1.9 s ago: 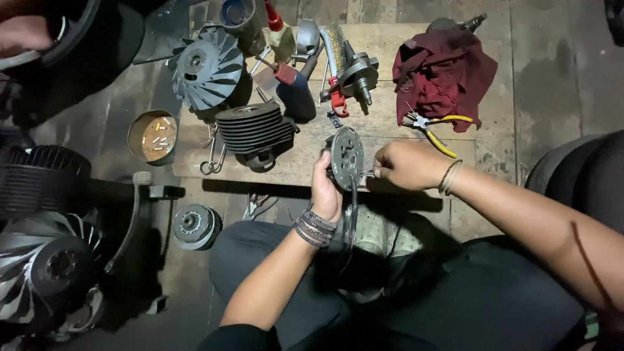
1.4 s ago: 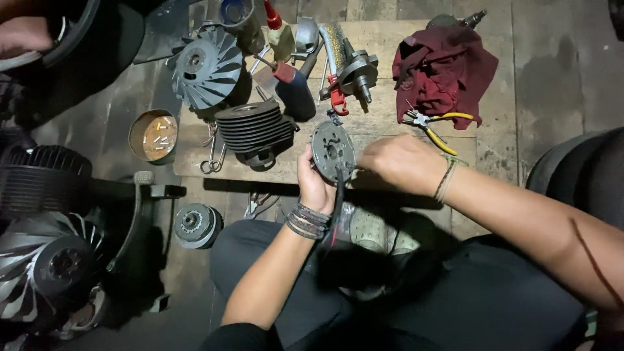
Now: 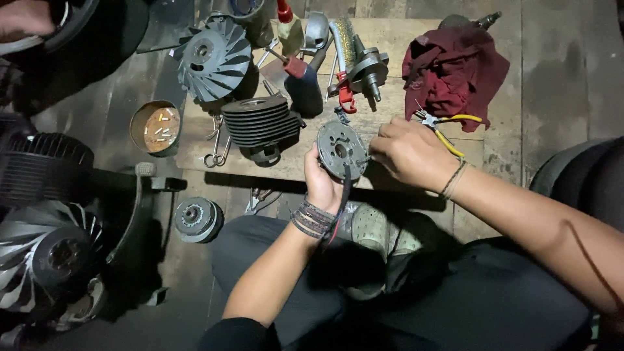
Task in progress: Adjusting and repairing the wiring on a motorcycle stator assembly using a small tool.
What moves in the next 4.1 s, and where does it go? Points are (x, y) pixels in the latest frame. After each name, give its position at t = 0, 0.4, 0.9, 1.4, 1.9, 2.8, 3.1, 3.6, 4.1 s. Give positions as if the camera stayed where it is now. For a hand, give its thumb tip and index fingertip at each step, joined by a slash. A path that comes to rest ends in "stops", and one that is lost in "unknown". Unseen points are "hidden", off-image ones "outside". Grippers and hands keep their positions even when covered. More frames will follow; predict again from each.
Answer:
round metal stator plate with wires: (341, 151) (327, 144) (344, 150) (356, 160) (354, 156) (361, 162) stops
small thin metal tool: (369, 158) (389, 127) (385, 129) (390, 130) (395, 130) hidden hidden hidden hidden
left hand: (317, 142)/(334, 133) (301, 140)/(318, 130) (321, 140)/(335, 133) (328, 137)/(355, 136) (326, 136)/(355, 140) (338, 137)/(361, 132) (340, 139)/(364, 140) (339, 135)/(369, 142) (334, 133)/(366, 139)
right hand: (377, 160)/(380, 152) (400, 131)/(400, 134) (396, 134)/(393, 126) (383, 159)/(378, 148) (403, 142)/(402, 127) (386, 148)/(390, 143) (383, 144)/(383, 144) (379, 147)/(376, 148) (383, 144)/(383, 142)

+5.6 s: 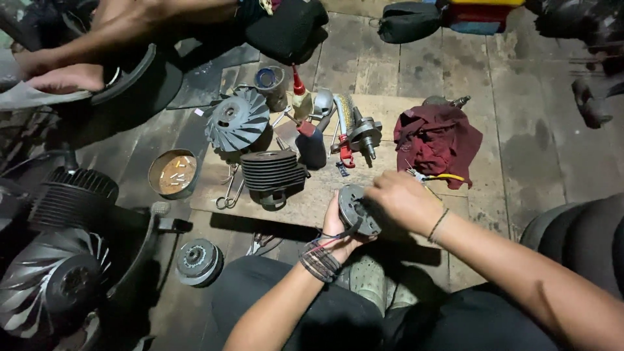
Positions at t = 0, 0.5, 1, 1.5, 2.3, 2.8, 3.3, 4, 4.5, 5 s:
small thin metal tool: hidden hidden hidden (370, 202) (365, 204) (366, 203) (372, 195) (379, 184) (375, 196) hidden
left hand: (338, 177)/(365, 181) (337, 182)/(361, 188) (334, 185)/(360, 193) (333, 188)/(363, 199) (335, 185)/(366, 199) (341, 189)/(369, 202) (340, 189)/(366, 203) stops
right hand: (377, 199)/(375, 200) (376, 204)/(374, 200) (371, 203)/(369, 203) (380, 206)/(381, 196) (380, 205)/(379, 200) (380, 204)/(383, 201) (371, 209)/(368, 208) (391, 187)/(393, 183) (382, 193)/(384, 193) (380, 201)/(377, 199)

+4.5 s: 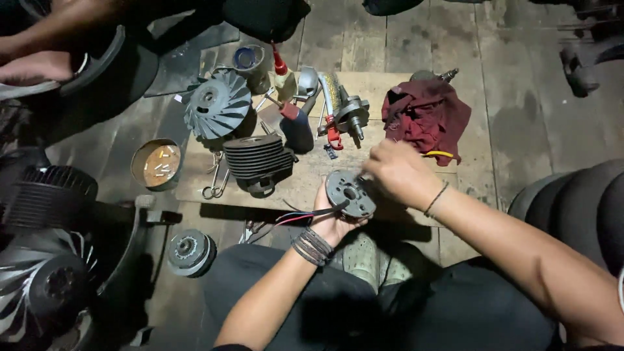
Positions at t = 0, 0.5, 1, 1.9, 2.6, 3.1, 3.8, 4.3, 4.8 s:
round metal stator plate with wires: (350, 194) (350, 195) (351, 198) (358, 203) (349, 185) (340, 185) (340, 187) (344, 188) (347, 191)
small thin metal tool: (363, 176) hidden hidden (362, 173) (366, 156) (368, 168) (362, 168) hidden hidden
left hand: (328, 172)/(355, 185) (325, 174)/(352, 184) (327, 176)/(353, 185) (332, 174)/(357, 178) (317, 169)/(359, 173) (307, 162)/(338, 166) (314, 164)/(334, 164) (318, 169)/(334, 167) (325, 168)/(346, 164)
right hand: (369, 173)/(372, 172) (368, 180)/(365, 179) (366, 185)/(365, 182) (364, 180)/(366, 182) (365, 166)/(373, 176) (374, 171)/(366, 160) (382, 170)/(380, 170) (380, 170)/(377, 172) (368, 192)/(367, 186)

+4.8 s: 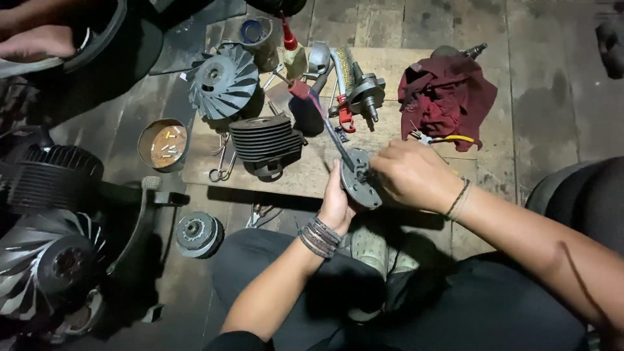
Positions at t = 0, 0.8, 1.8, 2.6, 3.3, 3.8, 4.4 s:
small thin metal tool: hidden hidden (395, 149) (384, 160) (387, 153) stops
left hand: (338, 153)/(360, 150) (341, 154)/(360, 151) (337, 154)/(356, 155) (336, 156)/(356, 155) (335, 149)/(363, 162) (323, 150)/(354, 160) (326, 153)/(357, 164)
right hand: (382, 180)/(382, 174) (380, 183)/(379, 176) (407, 149)/(405, 152) (403, 168)/(406, 162) (381, 170)/(384, 168) (407, 150)/(406, 144) (402, 150)/(402, 154)

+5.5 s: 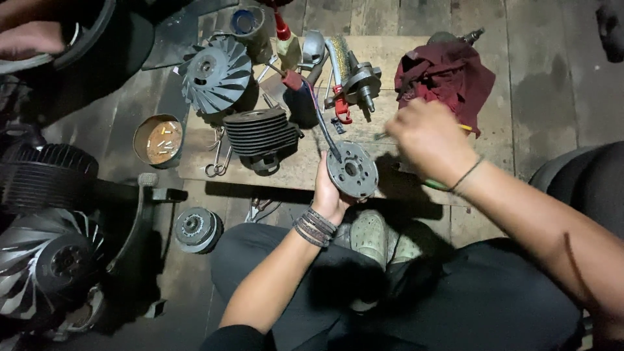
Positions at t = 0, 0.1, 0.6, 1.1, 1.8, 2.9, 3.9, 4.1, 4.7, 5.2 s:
small thin metal tool: (382, 136) hidden hidden hidden (369, 166) (390, 135) hidden hidden (382, 139) (384, 132)
left hand: (324, 146)/(354, 153) (322, 146)/(353, 153) (334, 147)/(359, 144) (328, 145)/(362, 155) (336, 144)/(366, 161) (336, 142)/(362, 158) (347, 152)/(371, 167) (343, 153)/(370, 172) (325, 146)/(354, 163) (324, 144)/(351, 153)
right hand: (399, 139)/(398, 137) (411, 141)/(413, 129) (379, 168)/(377, 164) (382, 174)/(379, 161) (385, 171)/(383, 159) (406, 133)/(404, 134) (382, 174)/(382, 169) (379, 163)/(379, 162) (396, 138)/(394, 130) (400, 132)/(396, 125)

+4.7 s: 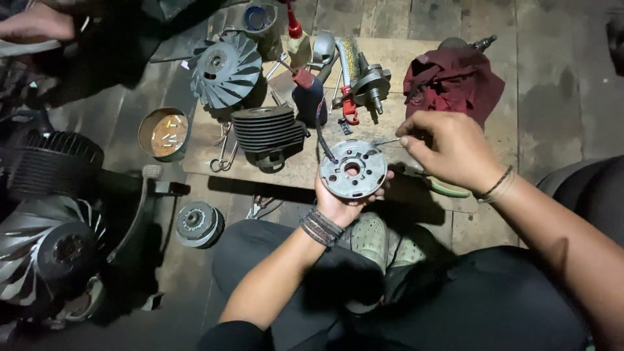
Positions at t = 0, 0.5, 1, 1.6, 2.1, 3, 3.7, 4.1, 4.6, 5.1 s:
round metal stator plate with wires: (353, 170) (360, 178) (368, 181) (366, 179) (357, 174) (357, 175) (366, 170) (384, 132) (417, 135) (411, 142)
small thin metal tool: (390, 141) (393, 135) (386, 164) (396, 148) (396, 151) (398, 155) (438, 135) (449, 144) (479, 154) (475, 162)
left hand: (333, 146)/(361, 164) (332, 144)/(359, 155) (338, 148)/(365, 153) (336, 145)/(365, 152) (324, 147)/(355, 156) (329, 151)/(356, 158) (353, 146)/(356, 157) (402, 117)/(379, 118) (422, 151)/(418, 114) (417, 157)/(403, 129)
right hand: (405, 141)/(403, 134) (409, 135)/(405, 128) (403, 161)/(401, 149) (411, 153)/(413, 142) (408, 153)/(410, 142) (412, 156)/(413, 143) (453, 137)/(462, 123) (453, 155)/(459, 149) (491, 147)/(494, 148) (490, 157)/(486, 157)

